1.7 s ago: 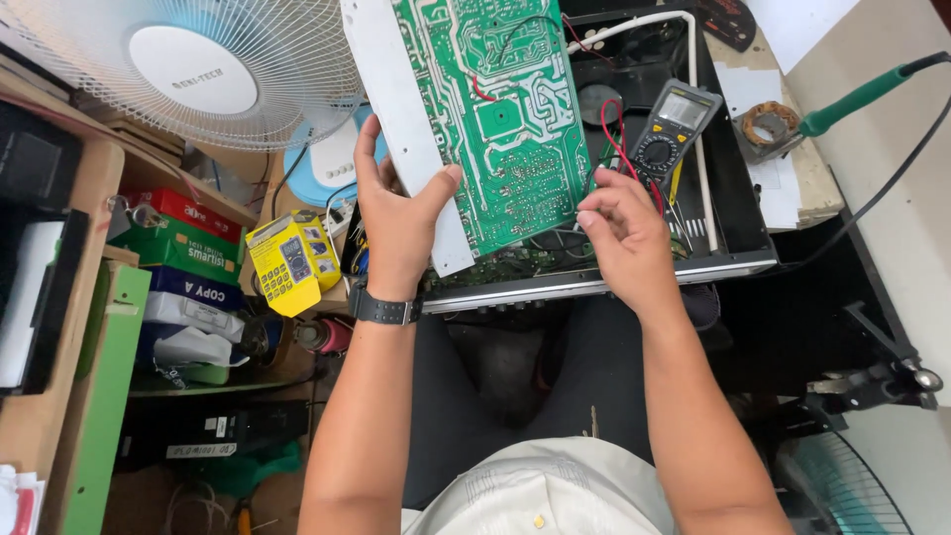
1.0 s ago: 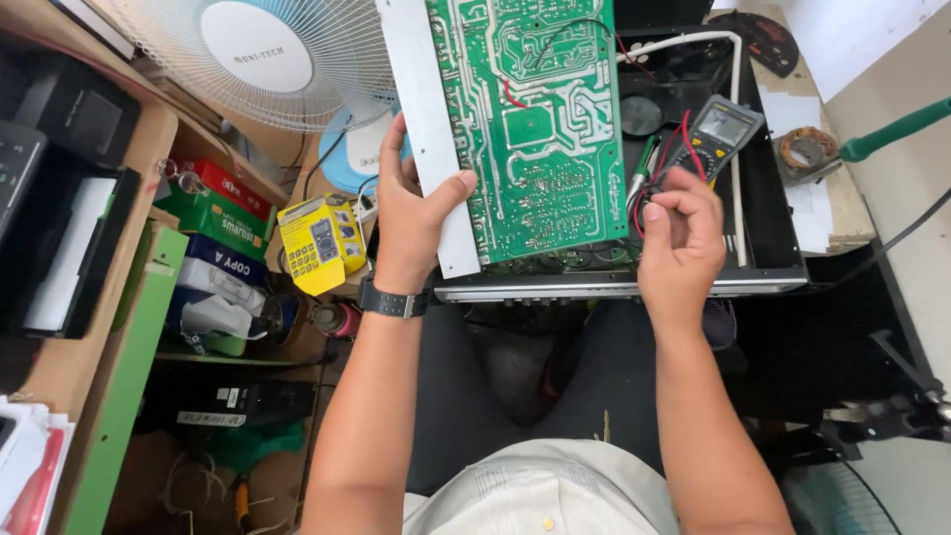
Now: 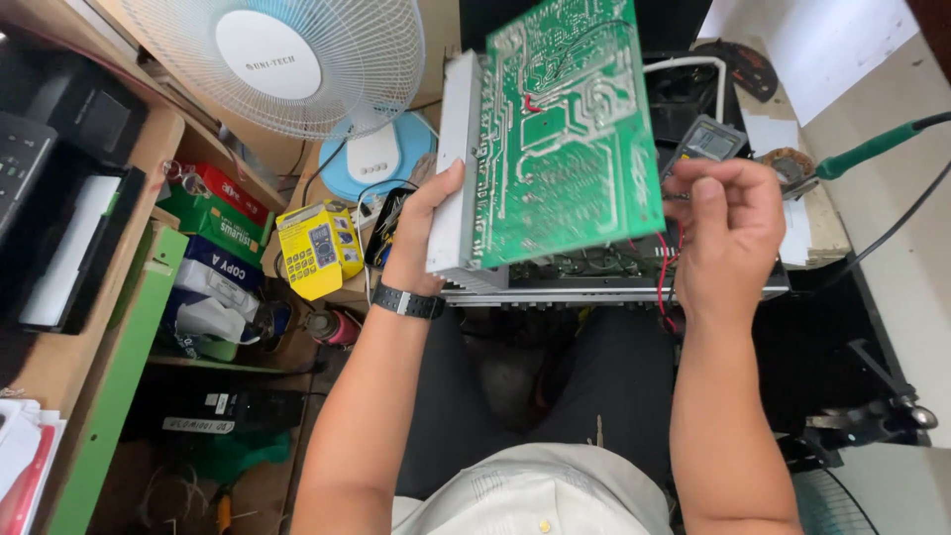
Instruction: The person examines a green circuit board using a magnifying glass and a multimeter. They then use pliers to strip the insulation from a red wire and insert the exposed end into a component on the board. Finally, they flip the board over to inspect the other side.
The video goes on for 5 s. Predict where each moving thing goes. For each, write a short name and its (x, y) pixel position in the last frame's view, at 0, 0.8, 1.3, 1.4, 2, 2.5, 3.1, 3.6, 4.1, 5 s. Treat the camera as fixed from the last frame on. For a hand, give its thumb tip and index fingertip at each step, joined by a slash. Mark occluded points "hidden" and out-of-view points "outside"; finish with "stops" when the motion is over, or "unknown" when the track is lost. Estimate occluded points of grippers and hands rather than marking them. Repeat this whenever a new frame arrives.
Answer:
green circuit board with heatsink: (547, 146) (543, 158) (597, 164) (606, 156) (559, 148) (548, 157) (538, 169) (546, 173) (529, 170) (530, 176)
left hand: (459, 167)/(484, 160) (516, 203)/(588, 254) (497, 185)/(575, 196) (489, 179)/(567, 174) (548, 280)/(505, 210) (504, 272)/(436, 204) (481, 292)/(444, 224) (510, 317)/(484, 242) (489, 279)/(472, 225) (492, 282)/(473, 228)
right hand: (707, 178)/(708, 176) (652, 166)/(656, 161) (654, 165)/(660, 152) (664, 164)/(668, 150) (634, 180)/(639, 175) (629, 185)/(634, 179) (631, 182)/(638, 177) (667, 163)/(675, 157) (667, 173)/(674, 168) (666, 189)/(668, 182)

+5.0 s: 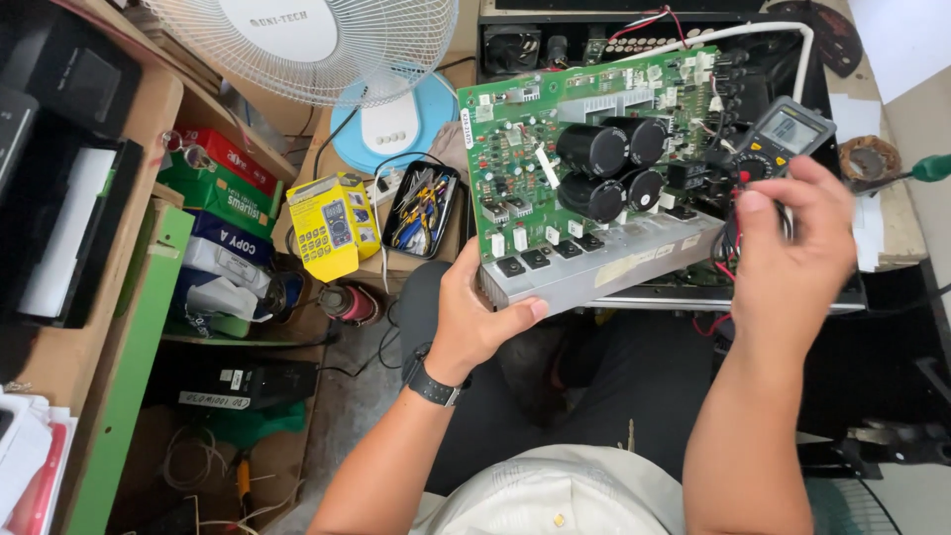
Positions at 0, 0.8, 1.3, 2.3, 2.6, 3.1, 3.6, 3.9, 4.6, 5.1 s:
green circuit board with heatsink: (591, 175) (598, 184) (594, 185) (599, 187) (599, 187) (594, 192) (585, 191) (590, 195) (598, 188) (595, 187)
small black electronic component: hidden (578, 190) (575, 191) (611, 198) (649, 218) (734, 229) (765, 230) (730, 235) (600, 239) (606, 232)
right hand: (753, 197)/(756, 190) (594, 194)/(589, 187) (593, 190)/(585, 190) (625, 202)/(626, 204) (659, 228)/(663, 216) (744, 238)/(760, 230) (776, 242)/(795, 226) (740, 241)/(748, 230) (606, 244)/(607, 238) (613, 240)/(656, 217)

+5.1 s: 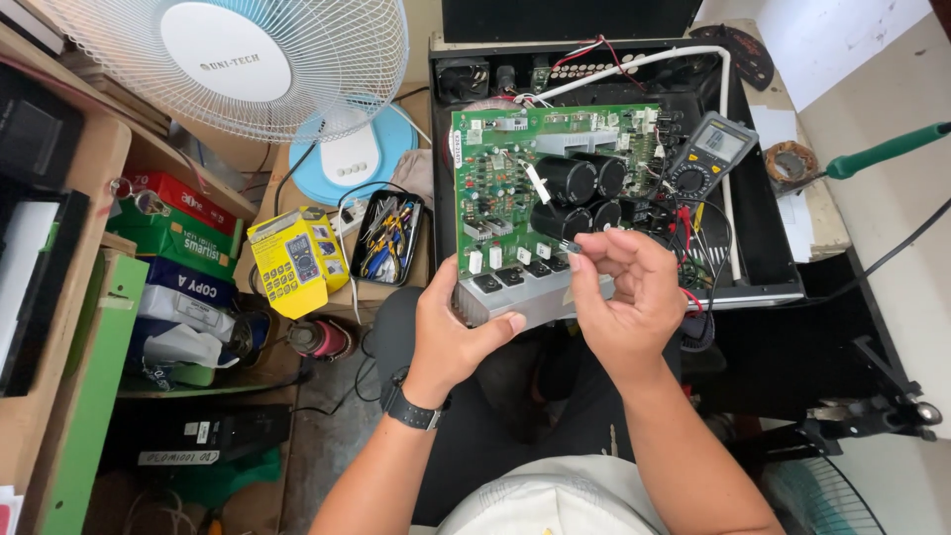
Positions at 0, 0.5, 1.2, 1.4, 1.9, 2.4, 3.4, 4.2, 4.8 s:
small black electronic component: (569, 247) (567, 248) (529, 215) (529, 207) (522, 205) stops
right hand: (576, 254)/(613, 230) (576, 255)/(601, 238) (548, 212)/(531, 212) (546, 204)/(536, 202) (528, 197)/(533, 199) (538, 190)/(530, 198) stops

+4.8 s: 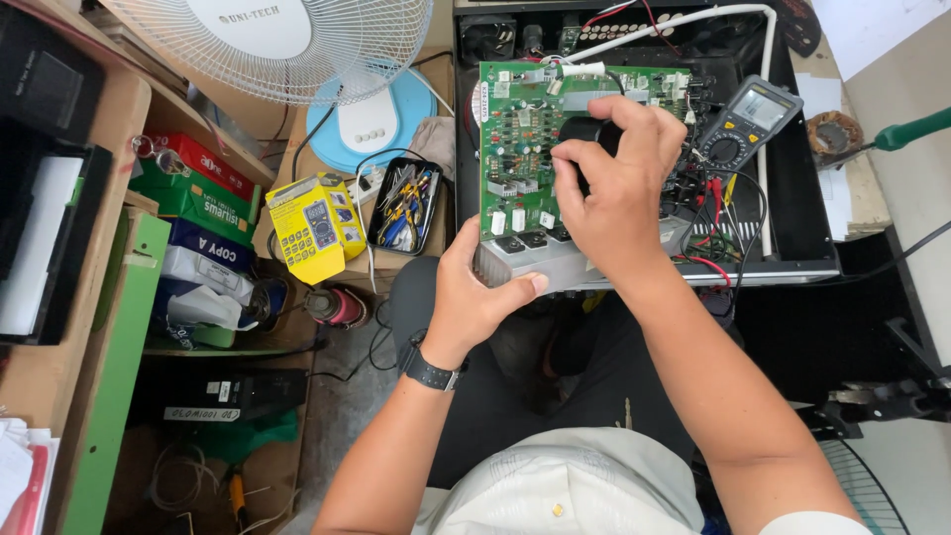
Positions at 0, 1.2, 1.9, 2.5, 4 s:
green circuit board with heatsink: (584, 166) (583, 169) (581, 168) (583, 174) (607, 111)
left hand: (541, 274)/(516, 216) (543, 278)/(514, 209) (542, 275)/(512, 208) (525, 279)/(499, 221) (524, 240)/(545, 132)
right hand: (563, 149)/(558, 156) (555, 163)/(550, 164) (568, 183)/(562, 177) (668, 212)/(676, 190) (576, 189)/(591, 188)

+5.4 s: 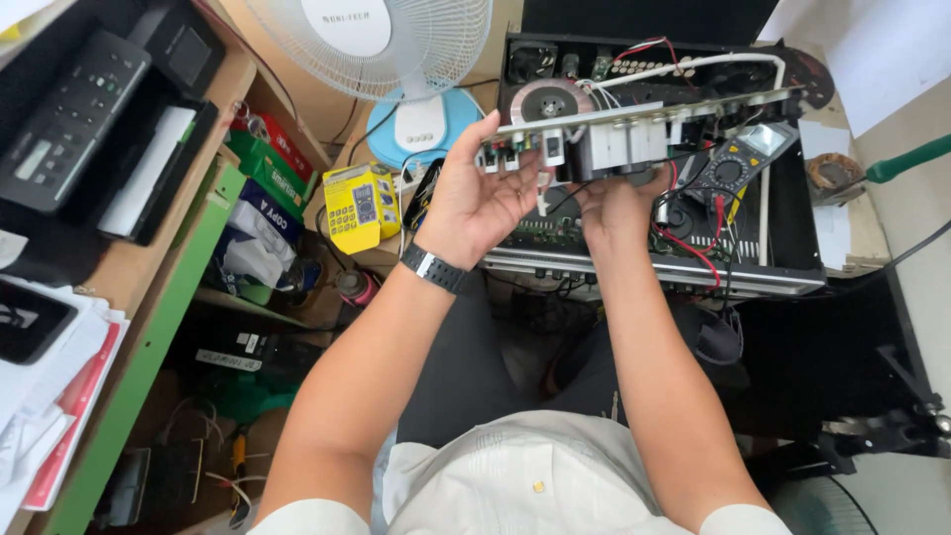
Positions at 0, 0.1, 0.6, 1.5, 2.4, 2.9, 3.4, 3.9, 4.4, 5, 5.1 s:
green circuit board with heatsink: (624, 137) (622, 136) (627, 139) (592, 124) (560, 137) (572, 152) (576, 153) (574, 155) (565, 149) stops
left hand: (492, 111)/(526, 150) (493, 118)/(521, 155) (505, 154)/(514, 157) (516, 134)/(512, 135) (519, 153)/(519, 160) (530, 192)/(525, 200) (535, 189)/(531, 189) (540, 179)/(534, 177) (537, 192)/(539, 180) stops
right hand: (593, 183)/(666, 151) (588, 189)/(659, 154) (605, 152)/(666, 143) (631, 106)/(665, 100) (604, 85)/(602, 72) (657, 167)/(655, 157) (633, 183)/(652, 154) (633, 179)/(648, 158) (646, 168)/(662, 148) (576, 178)/(554, 181) (576, 177)/(556, 181)

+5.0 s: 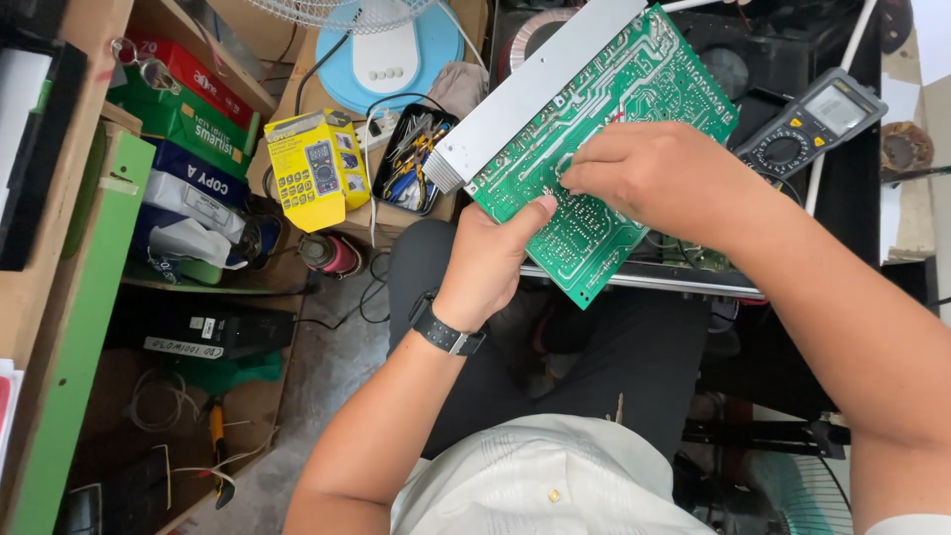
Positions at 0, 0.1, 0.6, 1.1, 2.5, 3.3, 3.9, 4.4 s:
right hand: (600, 178)/(573, 182) (600, 176)/(574, 184) (582, 178)/(576, 190) (580, 184)/(575, 191) (601, 189)/(591, 196) (587, 188)/(585, 182) stops

